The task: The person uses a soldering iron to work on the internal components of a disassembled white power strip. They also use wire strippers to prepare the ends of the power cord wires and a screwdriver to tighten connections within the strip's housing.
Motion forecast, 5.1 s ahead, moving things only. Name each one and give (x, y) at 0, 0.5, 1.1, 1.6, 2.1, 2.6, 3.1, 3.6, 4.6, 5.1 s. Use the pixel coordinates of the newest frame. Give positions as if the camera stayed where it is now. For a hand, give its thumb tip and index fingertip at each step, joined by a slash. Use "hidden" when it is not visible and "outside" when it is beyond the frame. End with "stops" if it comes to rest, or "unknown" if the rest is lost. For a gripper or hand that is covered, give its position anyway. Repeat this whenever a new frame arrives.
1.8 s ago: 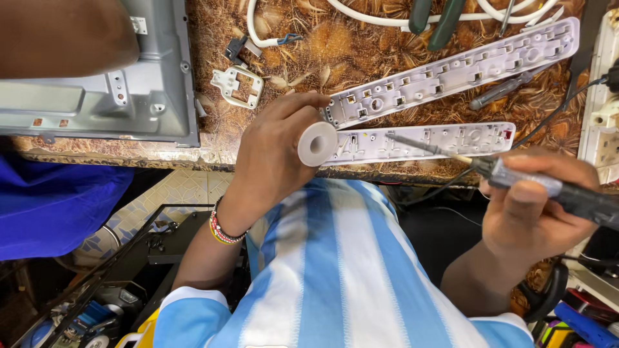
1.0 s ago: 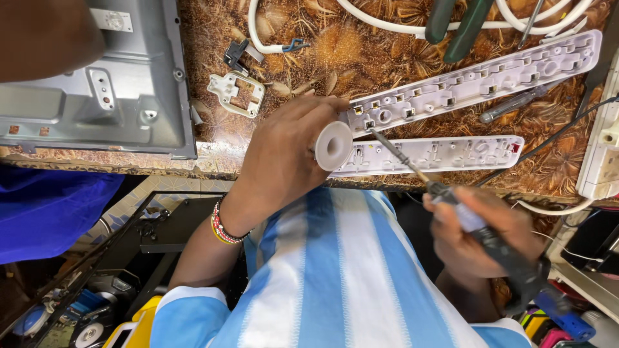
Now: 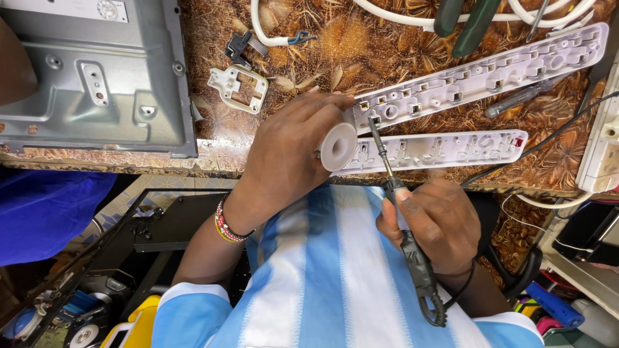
soldering iron: (403, 217) (393, 213) (393, 211) (396, 210) (396, 210) (396, 210) (446, 238) (424, 240) (432, 212) (427, 206)
white solder wire spool: (338, 147) (338, 146) (337, 147) (337, 146) (335, 146) (334, 148) (330, 149) (330, 146) (347, 119) (360, 102)
left hand: (338, 138)/(340, 130) (340, 138)/(338, 132) (339, 138)/(339, 131) (335, 137)/(338, 131) (335, 139)/(334, 131) (337, 141)/(332, 133) (334, 140)/(330, 134) (330, 139)/(330, 133) (336, 136)/(333, 111) (335, 111)/(336, 97)
right hand: (386, 205)/(402, 199) (381, 198)/(387, 192) (380, 196)/(383, 190) (382, 196)/(385, 188) (381, 196)/(386, 189) (382, 196)/(386, 189) (431, 233)/(448, 225) (412, 229)/(421, 219) (414, 206)/(430, 192) (409, 191)/(419, 182)

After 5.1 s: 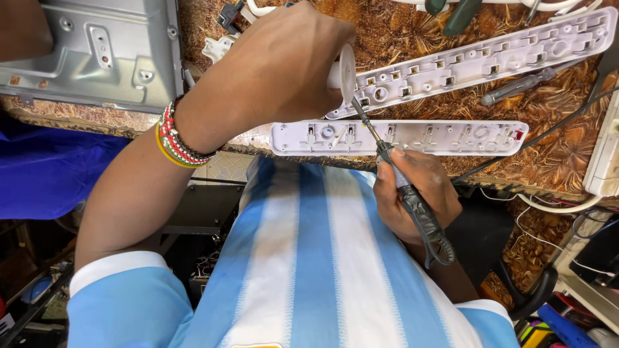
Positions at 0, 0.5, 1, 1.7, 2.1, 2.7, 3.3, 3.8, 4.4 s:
soldering iron: (403, 182) (396, 184) (398, 184) (397, 183) (397, 183) (397, 182) (406, 193) (433, 204) (429, 210)
white solder wire spool: (343, 75) (347, 75) (347, 77) (346, 76) (345, 75) (319, 62) (262, 86) (324, 197) (308, 209)
left hand: (319, 83)/(320, 69) (324, 84)/(324, 71) (325, 86)/(323, 69) (323, 81)/(326, 69) (326, 89)/(329, 67) (316, 82)/(303, 51) (286, 100)/(279, 83) (359, 214)/(352, 203) (344, 216)/(342, 203)
right hand: (386, 166)/(397, 157) (377, 165)/(387, 156) (379, 166)/(389, 157) (380, 166)/(388, 156) (380, 167)/(389, 156) (380, 167)/(390, 156) (391, 180)/(403, 167) (412, 218)/(399, 196) (385, 215)/(409, 225)

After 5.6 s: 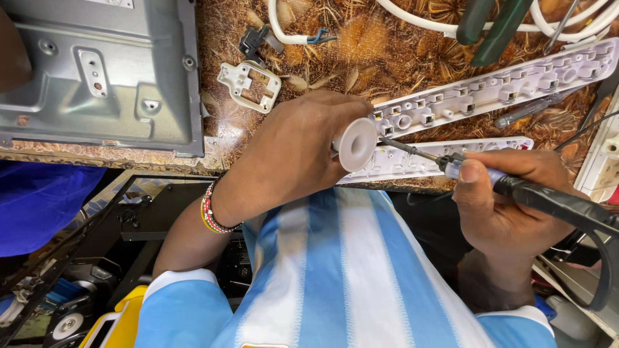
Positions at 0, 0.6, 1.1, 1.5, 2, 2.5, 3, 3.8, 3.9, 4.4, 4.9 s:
soldering iron: (498, 180) (487, 174) (487, 171) (490, 173) stops
left hand: (351, 150)/(367, 125) (348, 150)/(367, 123) (346, 149)/(355, 136) (347, 151)/(356, 134) (347, 151)/(360, 130) (349, 149)/(356, 136) (346, 151)/(360, 134) (348, 150)/(365, 130) (347, 150)/(363, 131) (351, 150)/(355, 132) (353, 146)/(355, 129)
right hand: (470, 167)/(480, 159) (454, 154)/(457, 148) (454, 153)/(460, 148) (457, 156)/(463, 148) (456, 153)/(462, 146) (454, 154)/(461, 146) (453, 156)/(461, 146) (454, 155)/(464, 149) (454, 156)/(464, 149) (451, 153)/(455, 155) (460, 161)/(470, 156)

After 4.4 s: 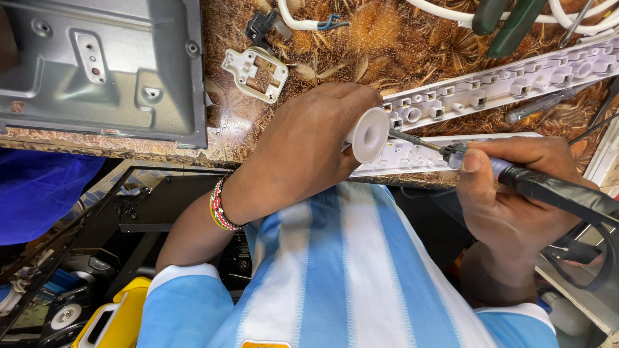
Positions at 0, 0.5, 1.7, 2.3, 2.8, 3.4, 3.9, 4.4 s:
soldering iron: (499, 169) (500, 171) (594, 231) outside outside outside outside outside
white solder wire spool: (369, 135) (368, 133) (434, 76) (434, 76) (449, 47) outside hidden hidden
white power cord: (440, 13) (440, 13) (440, 13) (440, 13) (440, 13) (440, 13) outside hidden
green-handled wire strippers: (508, 17) (508, 17) (508, 17) (508, 17) (508, 17) (508, 17) (508, 17) outside
left hand: (359, 143)/(364, 124) (362, 138)/(365, 121) (275, 127)/(289, 97) (326, 17)/(322, 6) (415, 63)/outside outside outside unknown
right hand: (465, 148)/(467, 150) (473, 156)/(482, 150) outside/(592, 250) outside outside outside outside outside

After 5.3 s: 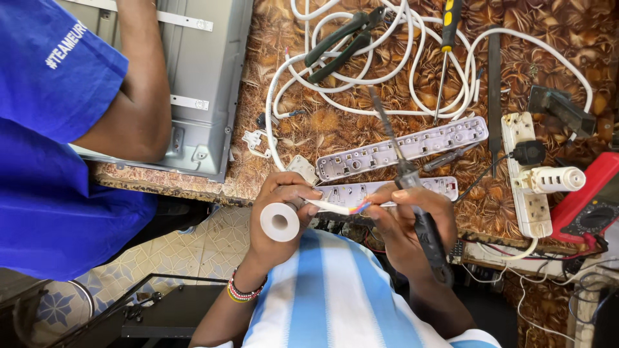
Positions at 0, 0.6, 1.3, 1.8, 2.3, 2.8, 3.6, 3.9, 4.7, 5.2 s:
soldering iron: (414, 193) (420, 193) (402, 216) (376, 212) (380, 220) (516, 258) (497, 253) (492, 251) stops
white solder wire spool: (280, 221) (252, 304) (261, 328) (252, 301) (247, 282) (253, 266) (262, 260) (262, 262) (264, 267) (265, 269)
white power cord: (274, 92) (254, 108) (245, 104) (221, 112) (225, 109) (238, 101) (247, 98) (248, 100) stops
left hand: (317, 203)/(316, 194) (305, 327)/(317, 311) (329, 298)/(317, 290) (317, 260)/(310, 252) (312, 252)/(307, 241) (312, 236)/(301, 236) (318, 238)/(308, 239) (319, 239)/(307, 241) (321, 240)/(306, 244) (323, 242)/(306, 246)
right hand: (374, 214)/(399, 198) (370, 206)/(405, 210) (348, 214)/(372, 233) (331, 207)/(345, 223) (339, 216)/(353, 231) (529, 280)/(524, 245) (519, 271)/(518, 246) (513, 267)/(512, 242) (514, 268)/(512, 244) (514, 273)/(513, 247)

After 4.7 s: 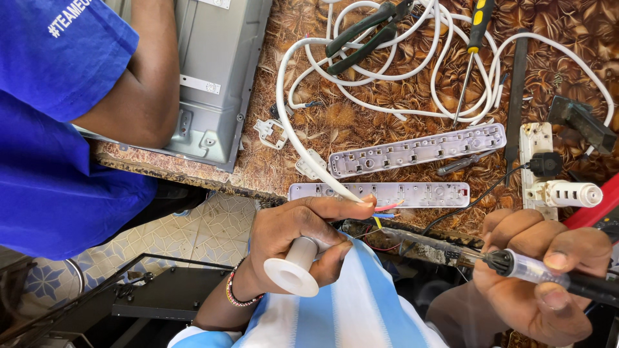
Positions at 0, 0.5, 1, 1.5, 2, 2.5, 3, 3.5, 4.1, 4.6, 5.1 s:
soldering iron: (527, 268) (526, 270) (527, 273) (526, 273) (529, 277) (538, 274) (471, 227) (458, 213) (449, 233) (464, 207) (551, 273)
white solder wire spool: (295, 270) (296, 272) (295, 272) (296, 273) (298, 273) (293, 266) (308, 265) (309, 263) (305, 259) (321, 232) (289, 259)
white power cord: (280, 87) (280, 88) (280, 88) (280, 89) (282, 90) (275, 89) (291, 85) (294, 84) (291, 83) (297, 84) (281, 90)
left hand: (350, 243)/(333, 246) (352, 245)/(334, 248) (352, 247)/(334, 249) (354, 248)/(336, 249) (357, 251)/(338, 248) (355, 245)/(343, 236) (371, 250)/(359, 237) (372, 248)/(362, 237) (370, 245)/(359, 238) (380, 242)/(373, 237) (351, 242)/(343, 236)
right hand: (552, 286)/(548, 260) (551, 291)/(549, 264) (552, 294)/(551, 266) (554, 296)/(552, 267) (554, 303)/(559, 270) (572, 300)/(543, 272) (394, 230)/(437, 251) (415, 233)/(430, 235) (397, 232)/(425, 256) (419, 217)/(434, 232) (575, 304)/(566, 268)

